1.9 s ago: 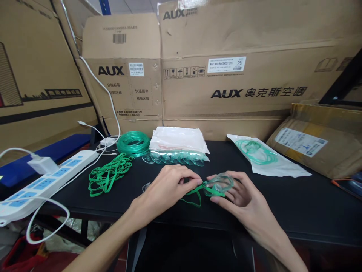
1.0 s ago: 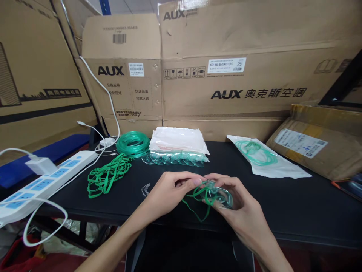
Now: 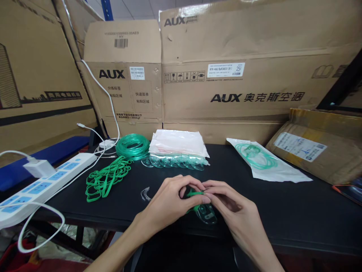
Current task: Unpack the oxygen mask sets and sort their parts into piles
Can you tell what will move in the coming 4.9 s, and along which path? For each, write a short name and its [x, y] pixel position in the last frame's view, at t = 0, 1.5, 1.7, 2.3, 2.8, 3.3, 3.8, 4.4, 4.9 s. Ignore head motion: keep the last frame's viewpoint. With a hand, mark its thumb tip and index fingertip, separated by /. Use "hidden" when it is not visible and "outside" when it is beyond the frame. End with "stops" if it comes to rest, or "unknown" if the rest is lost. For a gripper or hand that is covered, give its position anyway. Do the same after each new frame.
clear oxygen mask with green elastic strap: [205, 207] [211, 189] [213, 186] [219, 187] [217, 189] [220, 189] [232, 194] [240, 198] [218, 204]
coil of green oxygen tubing: hidden hidden hidden [132, 142] [133, 140] [127, 114] [159, 80] [199, 197] [198, 201]
left hand: [209, 197]/[207, 191] [204, 197]/[204, 197] [199, 192]/[197, 196] [137, 133]/[136, 132] [130, 134]/[127, 131] [120, 100]/[121, 103] [139, 52]/[142, 64] [175, 171]/[170, 182] [178, 177]/[177, 177]
right hand: [206, 194]/[205, 195] [210, 190]/[207, 177] [210, 191]/[210, 172] [215, 186]/[213, 173] [214, 190]/[209, 175] [216, 187]/[211, 174] [235, 187]/[223, 175] [236, 186]/[226, 184] [216, 194]/[204, 188]

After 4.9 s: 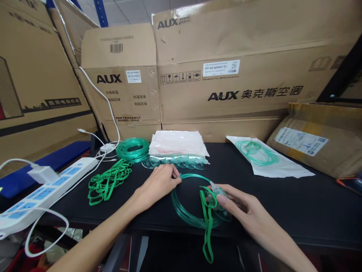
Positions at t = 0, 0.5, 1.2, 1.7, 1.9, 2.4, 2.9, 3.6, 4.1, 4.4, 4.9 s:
clear oxygen mask with green elastic strap: [217, 202] [215, 201] [214, 201] [217, 185] [225, 164] [213, 177] [212, 182] stops
coil of green oxygen tubing: [198, 200] [197, 204] [195, 201] [195, 198] [194, 199] [195, 198] [190, 200] stops
left hand: [178, 177]/[178, 177] [178, 177]/[180, 180] [177, 171]/[175, 173] [183, 168]/[185, 166] [186, 169]/[187, 164] [193, 174]/[197, 168] [195, 176]/[201, 173] [194, 171]/[196, 172] [195, 170]/[198, 171] [198, 171]/[200, 172] [199, 173]/[201, 173]
right hand: [215, 192]/[204, 187] [214, 193]/[203, 191] [211, 193]/[202, 190] [213, 180]/[211, 171] [217, 163]/[225, 159] [203, 176]/[201, 169] [202, 183]/[201, 173] [211, 180]/[207, 164] [210, 177]/[208, 168] [208, 179]/[205, 174] [206, 179]/[204, 174]

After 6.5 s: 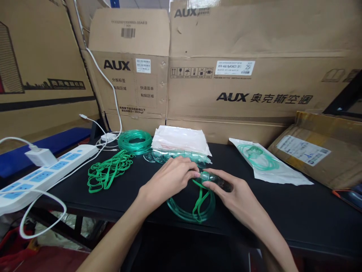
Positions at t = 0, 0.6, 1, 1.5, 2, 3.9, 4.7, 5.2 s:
clear oxygen mask with green elastic strap: [210, 179] [206, 176] [207, 176] [221, 134] [208, 161] [257, 183] [239, 182] [228, 184]
coil of green oxygen tubing: [191, 198] [197, 201] [199, 202] [215, 167] [230, 173] [262, 182] [240, 183] [227, 190]
white and clear packaging pouch: [181, 140] [181, 140] [181, 140] [181, 140] [181, 140] [181, 140] [190, 141] [194, 135]
left hand: [200, 172]/[200, 177] [178, 178]/[177, 177] [185, 179]/[183, 176] [196, 150]/[192, 152] [210, 177]/[208, 174] [210, 145]/[206, 140] [204, 141]/[202, 140] [206, 147]/[211, 142]
right hand: [204, 179]/[202, 170] [229, 179]/[226, 180] [226, 186]/[225, 194] [253, 168]/[244, 163] [226, 166]/[221, 159] [247, 176]/[242, 171] [231, 175]/[215, 182] [222, 172]/[210, 191]

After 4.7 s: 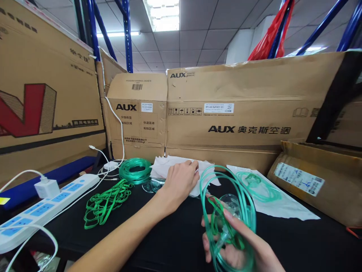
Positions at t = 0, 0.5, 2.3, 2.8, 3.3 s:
clear oxygen mask with green elastic strap: [227, 216] [219, 218] [212, 201] [229, 200] [237, 196]
coil of green oxygen tubing: [228, 217] [218, 225] [216, 197] [236, 200] [241, 198]
white and clear packaging pouch: [186, 171] [187, 166] [224, 208] [251, 218] [259, 217]
left hand: [197, 171]/[195, 170] [198, 178]/[203, 172] [261, 262]/[264, 249] [231, 223]/[221, 224] [233, 207]/[233, 218]
right hand: [219, 208]/[207, 216] [212, 205]/[204, 227] [235, 223]/[229, 210] [233, 199]/[224, 197] [243, 191]/[239, 186]

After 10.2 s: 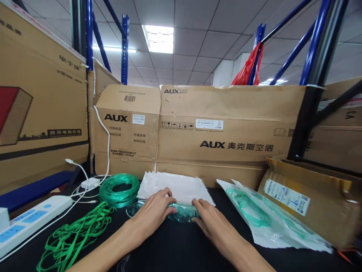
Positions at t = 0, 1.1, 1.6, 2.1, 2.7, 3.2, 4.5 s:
clear green oxygen mask without strap: [187, 212] [194, 269] outside [189, 267] [191, 267] [191, 267] outside
small metal nose clip: [125, 266] [125, 266] [125, 266] [125, 266] [125, 266] [135, 252] outside
right hand: [198, 218]/[190, 206] outside/[191, 249] outside/[192, 254] outside/[184, 247] outside/[185, 246] outside/[186, 245] outside/[181, 253]

